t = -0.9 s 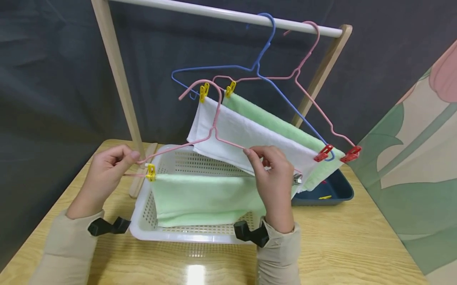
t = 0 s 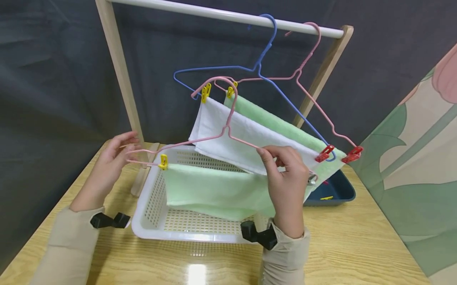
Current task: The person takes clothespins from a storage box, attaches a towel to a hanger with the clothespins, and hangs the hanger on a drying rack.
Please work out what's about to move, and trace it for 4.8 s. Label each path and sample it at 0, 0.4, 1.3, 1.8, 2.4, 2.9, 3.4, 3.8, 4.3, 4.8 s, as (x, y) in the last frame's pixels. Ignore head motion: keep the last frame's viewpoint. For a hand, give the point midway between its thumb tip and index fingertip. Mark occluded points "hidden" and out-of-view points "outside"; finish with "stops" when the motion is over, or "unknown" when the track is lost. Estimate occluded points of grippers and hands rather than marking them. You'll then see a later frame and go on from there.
pink hanger with green towel clipped on: (221, 180) (222, 179) (221, 170) (220, 153) (217, 122) (215, 118) (213, 121) (207, 125) (207, 125) hidden
left hand: (141, 140) (160, 157) (166, 169) stops
right hand: (266, 150) (269, 149) (267, 135) (268, 116) (267, 84) (259, 86) (253, 94) (248, 100) (248, 101) unknown

